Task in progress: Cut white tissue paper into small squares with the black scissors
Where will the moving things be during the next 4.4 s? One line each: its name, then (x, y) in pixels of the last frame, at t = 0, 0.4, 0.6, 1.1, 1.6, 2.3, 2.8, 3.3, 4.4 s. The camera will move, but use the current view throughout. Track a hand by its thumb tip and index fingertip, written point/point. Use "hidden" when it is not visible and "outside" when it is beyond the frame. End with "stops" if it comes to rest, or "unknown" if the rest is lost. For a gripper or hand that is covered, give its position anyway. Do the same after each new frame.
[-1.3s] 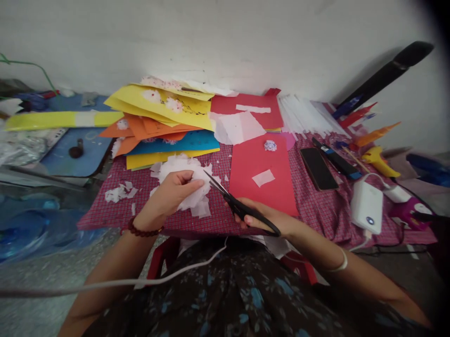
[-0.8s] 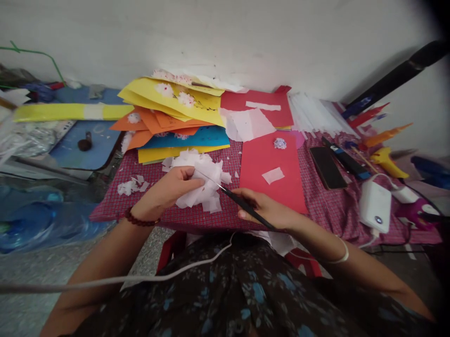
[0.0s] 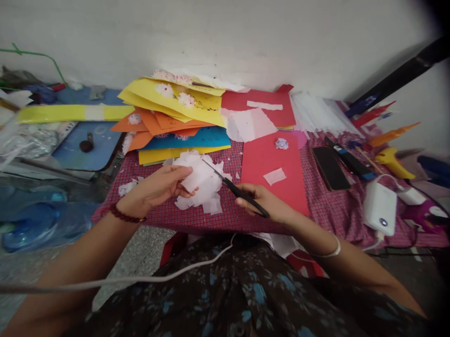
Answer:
black scissors: (236, 190) (235, 191) (232, 195) (223, 189) (251, 192) (321, 191) (319, 191) (297, 204) (233, 197)
small white tissue piece: (198, 171) (192, 164) (194, 162) (192, 162) (187, 153) hidden hidden hidden hidden
small white tissue strip: (275, 176) (275, 176) (275, 176) (275, 176) (275, 176) (275, 176) (278, 174) (264, 157) (204, 163)
left hand: (197, 174)/(197, 177) (190, 169)/(185, 168) (192, 166)/(187, 164) (196, 169)/(192, 166) (187, 159)/(186, 160) (251, 162)/(244, 161) (272, 177)/(273, 175) (270, 164)/(260, 148) (207, 169)/(201, 146)
right hand: (232, 200)/(230, 198) (246, 205)/(230, 203) (241, 209)/(228, 208) (228, 199)/(220, 201) (272, 204)/(242, 204) (332, 195)/(304, 188) (327, 201)/(300, 193) (312, 222)/(282, 203) (235, 211)/(225, 202)

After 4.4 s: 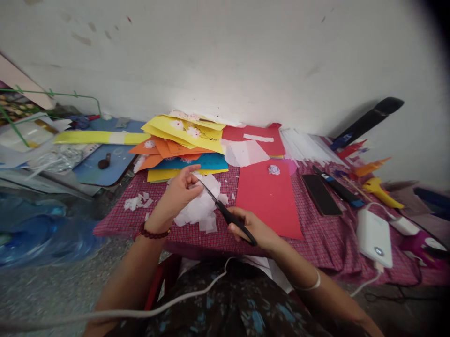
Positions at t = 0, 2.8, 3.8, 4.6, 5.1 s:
black scissors: (226, 213) (300, 211) stops
white tissue sheet: (253, 153) (247, 141) (256, 148) (255, 141) (274, 132)
left hand: (206, 188)/(202, 168) (244, 142)/(243, 143) (255, 154)/(254, 147) (252, 151)/(250, 151) (277, 136)/(276, 136)
right hand: (227, 225)/(220, 219) (294, 208)/(289, 192) (263, 190)/(259, 185) (265, 190)/(260, 185) (272, 184)/(274, 170)

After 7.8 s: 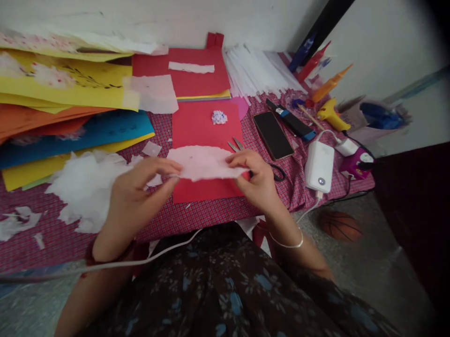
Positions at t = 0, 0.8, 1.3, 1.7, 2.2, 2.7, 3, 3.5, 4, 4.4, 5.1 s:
white tissue sheet: (206, 163) (208, 180) (207, 179) (206, 179) (205, 179) (205, 179) (203, 178) (205, 179) (210, 177) stops
white tissue sheet with blue dots: (152, 95) (152, 95) (152, 95) (152, 95) (152, 95) (152, 95) (152, 95) (152, 95) (152, 95) (165, 88) (207, 179)
left hand: (174, 175)/(176, 177) (183, 189)/(182, 176) (182, 187)/(179, 173) (182, 185)/(181, 173) (182, 184)/(181, 173) (181, 187)/(189, 181) (186, 189)/(189, 182) (208, 202)/(203, 180) (167, 138)/(171, 128) (154, 89)/(155, 90) (188, 192)/(195, 180)
right hand: (235, 171)/(229, 170) (233, 181)/(229, 170) (233, 181)/(230, 164) (232, 179)/(228, 162) (232, 178)/(227, 163) (233, 178)/(228, 161) (216, 186)/(214, 161) (208, 206)/(210, 175) (209, 198)/(208, 173) (214, 192)/(206, 171) (229, 191)/(224, 191)

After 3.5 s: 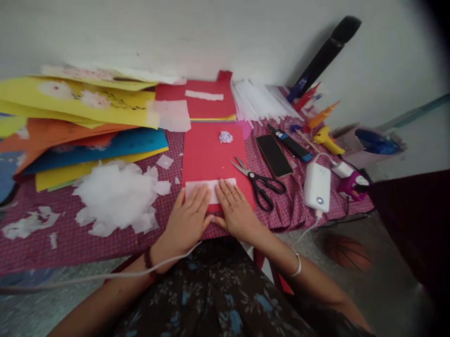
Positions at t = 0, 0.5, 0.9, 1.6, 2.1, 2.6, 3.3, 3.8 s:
white tissue sheet with blue dots: (169, 115) (169, 115) (183, 113) (212, 190) (215, 210) (214, 228) (211, 215) (210, 216)
left hand: (213, 213)/(209, 192) (181, 152)/(184, 143) (175, 112)/(175, 113) (195, 202)/(202, 191) (219, 248)/(223, 229) (200, 242)/(202, 235) (188, 220)/(180, 229) (187, 216)/(181, 223)
right hand: (212, 217)/(216, 187) (213, 209)/(214, 186) (219, 203)/(213, 183) (233, 204)/(228, 203) (234, 232)/(229, 233) (240, 235)/(231, 230) (237, 215)/(236, 201) (236, 214)/(233, 200)

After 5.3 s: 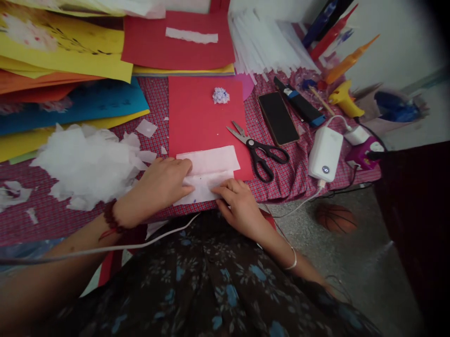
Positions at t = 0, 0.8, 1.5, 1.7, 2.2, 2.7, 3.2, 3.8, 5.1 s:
black scissors: (255, 148) (255, 148) (255, 148) (255, 148) (256, 149) (271, 138) (216, 126) (212, 130) (212, 124)
white tissue sheet with blue dots: (204, 187) (201, 183) (193, 191) (186, 187) (148, 105) (165, 99) (146, 93) (148, 94) (156, 95)
left hand: (189, 185)/(186, 176) (189, 184)/(194, 183) (194, 203)/(191, 195) (196, 208)/(197, 202) (172, 114)/(181, 103) (165, 90)/(172, 71) (132, 87)/(143, 70) (139, 87)/(143, 61) (170, 120)/(158, 113)
right hand: (218, 198)/(211, 193) (238, 192)/(230, 189) (195, 172)/(196, 173) (182, 172)/(184, 179) (265, 166)/(266, 147) (257, 160)/(259, 131) (233, 130)/(200, 137) (229, 130)/(196, 140) (234, 116)/(197, 135)

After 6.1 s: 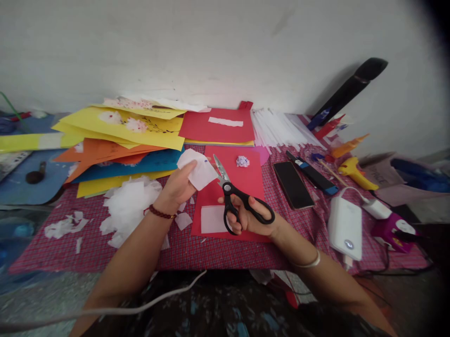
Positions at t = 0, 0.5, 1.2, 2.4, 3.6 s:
black scissors: (233, 192) (233, 192) (237, 192) (236, 191) (242, 185)
white tissue sheet with blue dots: (198, 168) (206, 176) (210, 170) (205, 168) (220, 189)
left hand: (201, 161)/(206, 158) (207, 168)/(214, 159) (213, 181)/(220, 175) (207, 166)/(205, 164) (222, 185)/(222, 183)
right hand: (251, 197)/(222, 203) (251, 195)/(221, 201) (256, 199)/(229, 206) (252, 200)/(225, 206) (253, 193)/(234, 194)

